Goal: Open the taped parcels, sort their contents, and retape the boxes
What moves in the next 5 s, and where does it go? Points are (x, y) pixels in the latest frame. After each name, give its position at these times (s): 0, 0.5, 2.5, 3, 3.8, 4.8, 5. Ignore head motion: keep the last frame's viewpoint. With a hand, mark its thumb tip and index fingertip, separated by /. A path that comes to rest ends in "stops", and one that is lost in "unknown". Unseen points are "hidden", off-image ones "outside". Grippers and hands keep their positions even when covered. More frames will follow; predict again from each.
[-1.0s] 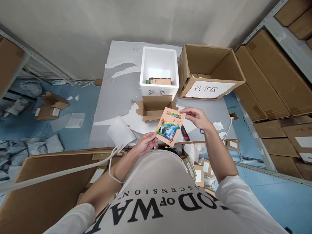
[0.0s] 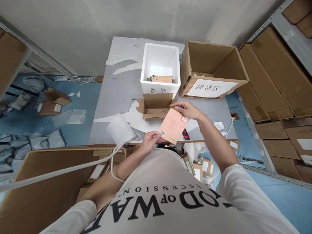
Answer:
pink illustrated packet: (173, 125) (172, 130) (165, 78) stops
small brown cardboard box: (157, 107) (157, 107) hidden (161, 112) (159, 118) (159, 122) (158, 123)
red and black utility knife: (186, 134) (186, 134) (186, 134) (186, 134) (186, 134) (183, 128) (182, 116)
right hand: (173, 109)/(169, 107) (177, 114)/(175, 114) (186, 111)/(186, 108) (173, 123)/(174, 120) (172, 133)/(172, 130) (182, 133)/(184, 128) (181, 124)/(181, 116)

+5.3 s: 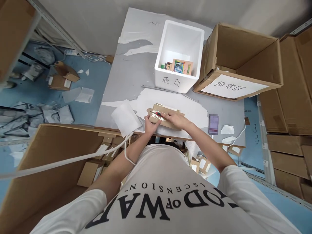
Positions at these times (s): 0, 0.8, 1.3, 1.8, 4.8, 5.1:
white foam wrap: (126, 118) (126, 118) (126, 118) (126, 118) (212, 158) (217, 160)
small brown cardboard box: (165, 117) (167, 117) (167, 117) (167, 118) (208, 186) (207, 180)
red and black utility knife: (163, 115) (191, 124) (206, 121) (193, 121) (194, 124) (194, 124)
left hand: (160, 121)/(151, 116) (160, 121)/(151, 117) (160, 121)/(151, 117) (160, 121)/(151, 118) (215, 175)/(209, 172) (212, 162)/(210, 159)
right hand: (167, 120)/(161, 114) (199, 127)/(185, 123) (211, 130)/(207, 120) (191, 128)/(195, 122) (199, 202)/(208, 208) (209, 189)/(217, 189)

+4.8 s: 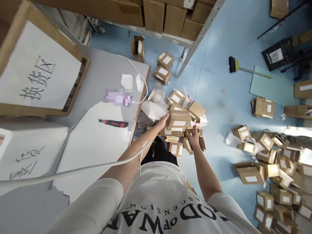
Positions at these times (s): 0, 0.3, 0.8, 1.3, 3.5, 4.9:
white foam wrap: (154, 109) (150, 114) hidden hidden hidden hidden
small brown cardboard box: (178, 120) (172, 122) hidden hidden hidden hidden
taped cardboard parcel with white labels: hidden hidden hidden hidden (165, 190) outside
left hand: (167, 114)/(168, 114) (148, 123)/(150, 117) (74, 223)/(73, 206) outside (173, 196)/(173, 190) outside
right hand: (188, 134)/(195, 124) (177, 124)/(181, 114) (109, 138)/(108, 126) (72, 232)/(65, 219) (157, 189)/(156, 187) outside

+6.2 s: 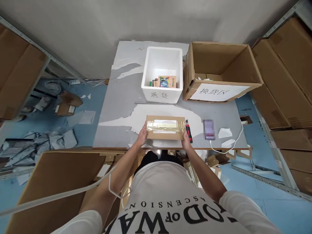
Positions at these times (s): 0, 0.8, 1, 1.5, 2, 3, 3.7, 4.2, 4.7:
left hand: (145, 129)/(147, 121) (149, 139)/(149, 133) (148, 132)/(150, 132) (147, 127)/(147, 133) (149, 143)/(148, 136) (145, 129)/(147, 133) (149, 138)/(150, 135) (147, 127)/(146, 133) unknown

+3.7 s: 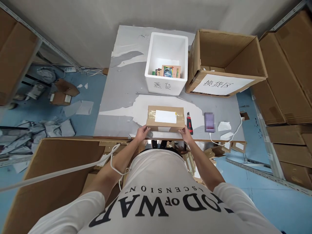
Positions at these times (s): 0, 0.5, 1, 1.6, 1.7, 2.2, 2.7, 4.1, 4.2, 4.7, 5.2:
red and black utility knife: (190, 124) (190, 124) (190, 124) (190, 124) (190, 124) (189, 120) (192, 120) (185, 114) (193, 116) (191, 121) (191, 123)
left hand: (151, 128)/(151, 125) (149, 117)/(148, 123) unknown
right hand: (178, 130)/(179, 126) (180, 119)/(181, 124) (179, 129)/(179, 125) (180, 124)/(181, 126) (181, 122)/(182, 126) (186, 122)/(187, 123) (191, 123)/(195, 117) (191, 118)/(181, 115) (201, 120)/(190, 116) (193, 125)/(195, 119) (192, 128)/(192, 121)

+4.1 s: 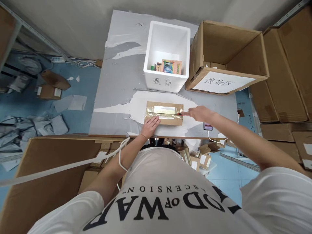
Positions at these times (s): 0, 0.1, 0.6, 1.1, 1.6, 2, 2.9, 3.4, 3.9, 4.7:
red and black utility knife: (186, 114) (194, 116) (192, 120) (191, 123) (193, 128) (203, 131) (183, 99) (186, 108) (179, 131) (185, 105)
left hand: (156, 125)/(161, 121) (155, 125)/(161, 120) (162, 126)/(159, 108) (162, 127)/(158, 106) (162, 127)/(159, 106) (161, 120)/(156, 103) (152, 128)/(150, 124) (150, 118)/(148, 113) (159, 98)/(158, 96) (144, 119)/(139, 111)
right hand: (192, 117)/(182, 114) (202, 119)/(190, 115) (194, 125)/(195, 118) (192, 127)/(192, 120) (195, 134)/(192, 126) (203, 135)/(201, 131) (182, 98)/(183, 101) (185, 111)/(185, 111) (180, 132)/(179, 132) (184, 108)/(184, 106)

